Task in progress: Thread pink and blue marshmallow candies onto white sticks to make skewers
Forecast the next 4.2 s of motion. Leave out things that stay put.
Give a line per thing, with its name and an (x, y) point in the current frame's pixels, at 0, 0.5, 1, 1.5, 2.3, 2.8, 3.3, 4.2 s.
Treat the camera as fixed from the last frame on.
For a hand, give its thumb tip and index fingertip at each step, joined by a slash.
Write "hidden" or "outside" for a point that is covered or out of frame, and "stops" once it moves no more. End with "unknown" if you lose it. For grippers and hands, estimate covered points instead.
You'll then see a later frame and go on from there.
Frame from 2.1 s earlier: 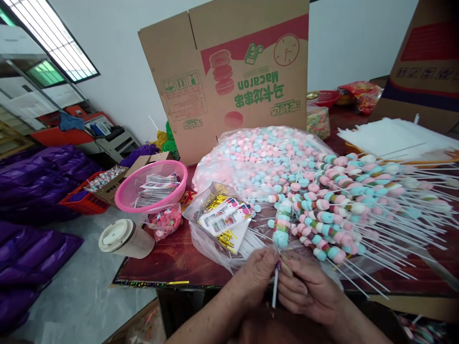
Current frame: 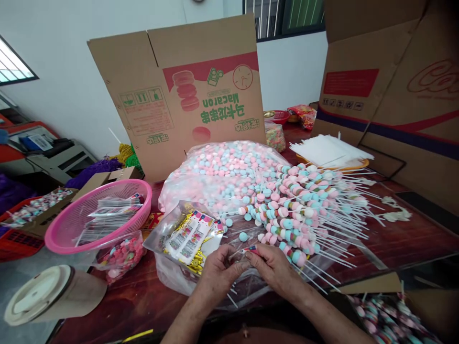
pink and blue marshmallow skewer: hidden hidden (268, 236) (263, 251) (223, 247) (221, 241) (215, 279) hidden
clear printed candy wrapper: (240, 255) (238, 244) (231, 248) (238, 251) (221, 246) (219, 240) (218, 276) hidden
left hand: (245, 260)/(239, 262) (227, 256)/(233, 259) (219, 254)/(229, 251) (238, 248)/(237, 238) (234, 235)/(237, 249) (259, 313)/(259, 313) (225, 286)/(222, 288) (221, 318)/(216, 323)
right hand: (248, 253)/(258, 266) (289, 218)/(288, 224) (309, 239)/(295, 235) (299, 257)/(284, 255) (251, 268)/(243, 274) (256, 261)/(255, 276) (245, 267)/(247, 280) (228, 306)/(228, 314)

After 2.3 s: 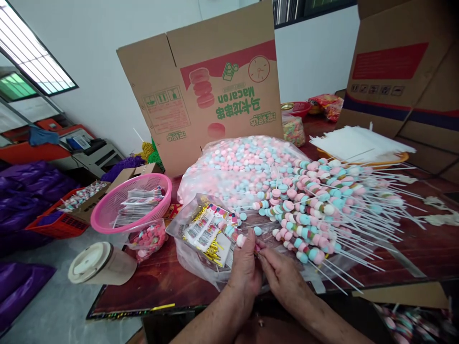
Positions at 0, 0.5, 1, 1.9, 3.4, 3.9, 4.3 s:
pink and blue marshmallow skewer: (237, 237) (235, 232) (230, 266) hidden (221, 294) (222, 298) (226, 287)
clear printed candy wrapper: (236, 236) (234, 231) (232, 263) hidden (221, 290) (223, 294) (227, 283)
gold twist tie: hidden hidden hidden hidden (221, 257) (226, 271) (232, 253)
left hand: (248, 227)/(251, 240) (272, 298)/(272, 299) (239, 273)/(236, 275) (235, 300)/(231, 305) (225, 262)/(230, 274) (226, 279)/(236, 274) (229, 257)/(229, 255)
right hand: (265, 259)/(257, 264) (270, 253)/(269, 267) (259, 257)/(261, 269) (242, 292)/(242, 299) (227, 260)/(232, 268) (227, 277)/(223, 292) (233, 258)/(239, 268)

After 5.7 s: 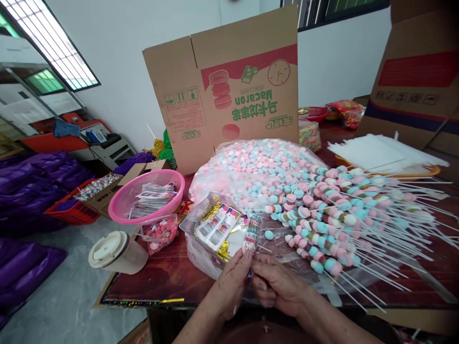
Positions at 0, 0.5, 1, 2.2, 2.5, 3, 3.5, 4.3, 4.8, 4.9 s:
pink and blue marshmallow skewer: hidden hidden hidden hidden (307, 204) (298, 248) (311, 250) (279, 247) (262, 246) (260, 248)
clear printed candy wrapper: hidden hidden (226, 225) (263, 247) (249, 242) (249, 242) (239, 222) (244, 222) (241, 220) (240, 220)
left hand: (249, 250)/(261, 251) (252, 230)/(251, 231) (220, 212)/(219, 218) (256, 255)/(257, 267) (236, 256)/(245, 250) (241, 242)/(248, 244) (234, 224)/(247, 231) (250, 237)/(250, 226) (246, 232)/(252, 228) (247, 233)/(252, 229)

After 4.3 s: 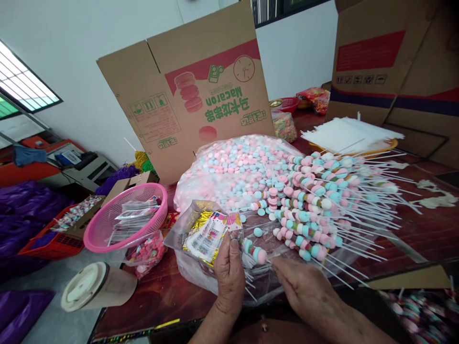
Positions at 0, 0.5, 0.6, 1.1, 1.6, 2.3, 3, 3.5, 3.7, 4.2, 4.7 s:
pink and blue marshmallow skewer: (262, 248) (248, 249) (246, 251) (283, 233) (290, 250) (268, 243) (242, 240) (242, 247) (241, 245) (236, 238) (238, 233)
clear printed candy wrapper: (227, 227) (223, 226) (223, 226) (241, 245) (248, 251) (243, 227) (225, 224) (230, 237) (234, 238) (236, 238) (238, 233)
left hand: (234, 242)/(234, 230) (230, 238)/(236, 232) (230, 239)/(236, 233) (228, 254)/(241, 243) (232, 252)/(246, 246) (232, 212)/(212, 193) (219, 213)/(229, 210) (219, 210)/(227, 220) (222, 211)/(232, 219) (231, 215)/(238, 226) (228, 247)/(216, 222)

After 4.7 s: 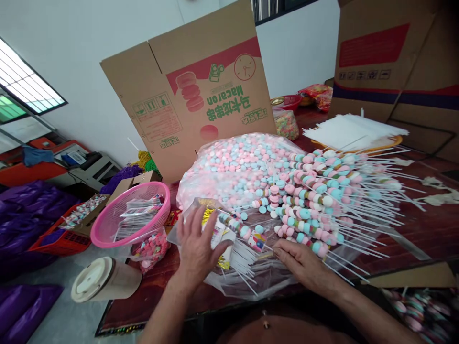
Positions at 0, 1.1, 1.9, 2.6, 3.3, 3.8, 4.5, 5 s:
pink and blue marshmallow skewer: (241, 230) (236, 297) (204, 271) (188, 295) (218, 272) (235, 276) (231, 284) (245, 276)
clear printed candy wrapper: (241, 230) (236, 297) (204, 268) (187, 292) (218, 270) (235, 274) (231, 282) (245, 274)
stack of printed candy wrappers: (221, 235) (221, 235) (201, 243) (220, 239) stops
gold twist tie: hidden hidden hidden hidden hidden (269, 243) (263, 243) (259, 242)
left hand: (231, 243)/(219, 219) (263, 274)/(257, 293) (207, 278)/(208, 273) (184, 271)/(193, 268) (219, 243)/(221, 243) (238, 250)/(237, 250) (234, 255)/(235, 256) (250, 252)/(249, 251)
right hand: (276, 250)/(286, 267) (259, 268)/(241, 258) (212, 232)/(211, 234) (204, 212)/(207, 216) (245, 229)/(239, 214) (273, 246)/(275, 249) (274, 251)/(269, 251) (261, 262)/(257, 266)

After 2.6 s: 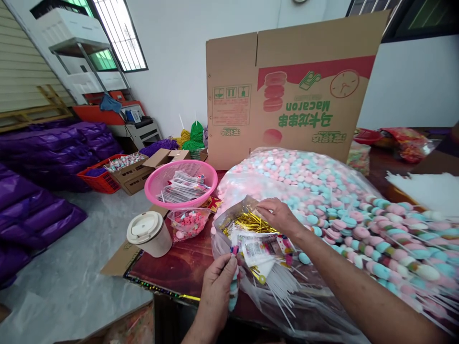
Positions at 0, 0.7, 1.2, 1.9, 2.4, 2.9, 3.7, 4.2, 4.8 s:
pink and blue marshmallow skewer: (234, 285) (273, 279) (290, 293) (282, 298) (306, 300) (310, 307) (316, 319) (336, 272) (321, 262)
clear printed candy wrapper: (234, 281) (273, 276) (290, 290) (282, 296) (306, 297) (310, 305) (316, 317) (336, 272) (321, 262)
gold twist tie: hidden hidden (317, 274) (319, 271) (321, 269) (309, 272) (321, 287) (332, 258) hidden
left hand: (236, 259)/(239, 260) (281, 250)/(277, 249) (298, 266)/(291, 265) (292, 269)/(286, 269) (320, 278)/(309, 273) (321, 278)/(317, 279) (325, 291)/(315, 269) (312, 258)/(300, 249) (297, 261)/(333, 300)
right hand: (258, 208)/(256, 214) (302, 246)/(292, 227) (325, 279)/(323, 283) (322, 286)/(313, 281) (321, 292)/(316, 294) (321, 283)/(331, 301) (323, 288)/(331, 309) (349, 285)/(340, 293) (327, 273)/(333, 289)

